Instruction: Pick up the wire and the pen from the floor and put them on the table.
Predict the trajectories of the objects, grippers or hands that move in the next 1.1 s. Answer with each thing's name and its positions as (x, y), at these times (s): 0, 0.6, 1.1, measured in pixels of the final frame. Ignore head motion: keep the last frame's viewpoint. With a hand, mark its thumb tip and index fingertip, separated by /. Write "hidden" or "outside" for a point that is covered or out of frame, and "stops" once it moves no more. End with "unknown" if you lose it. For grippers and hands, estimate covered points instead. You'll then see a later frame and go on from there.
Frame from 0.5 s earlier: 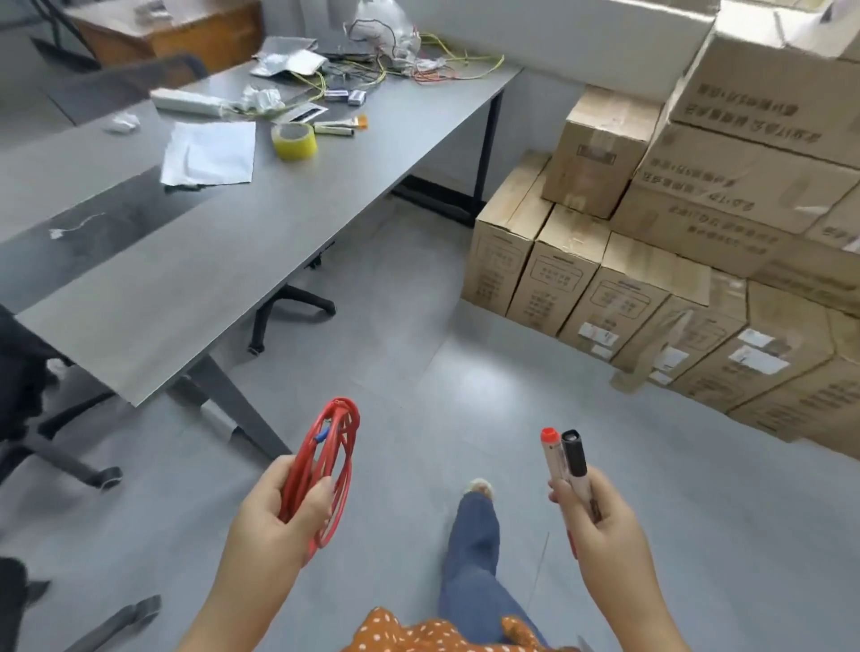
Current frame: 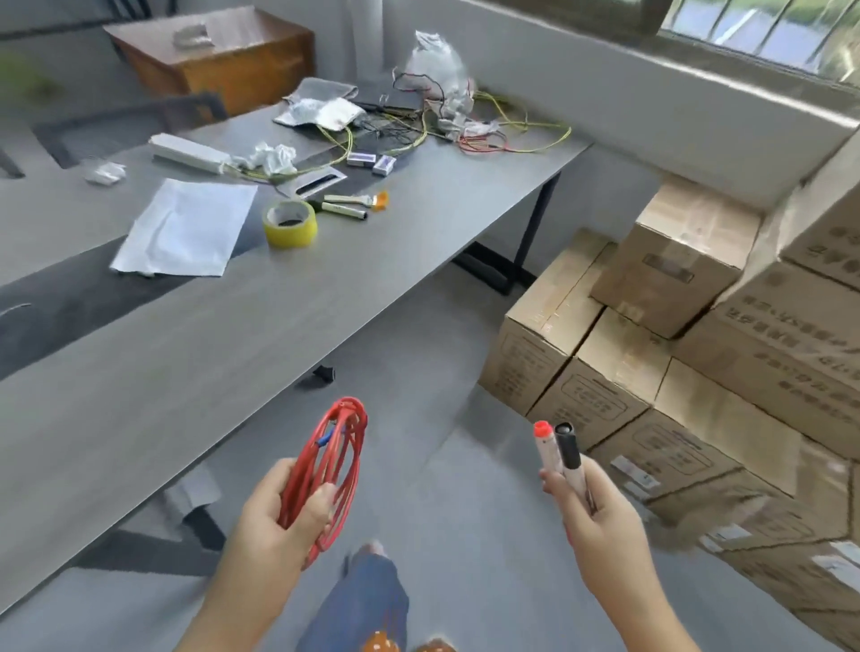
coiled red wire: (327, 475) (333, 205) (340, 224)
pair of red and black marker pens: (562, 468) (453, 231) (390, 175)
left hand: (343, 474)/(336, 488) (346, 220)/(340, 221) (362, 242)/(358, 244)
right hand: (546, 467)/(538, 474) (444, 224)/(437, 223) (382, 166)/(372, 172)

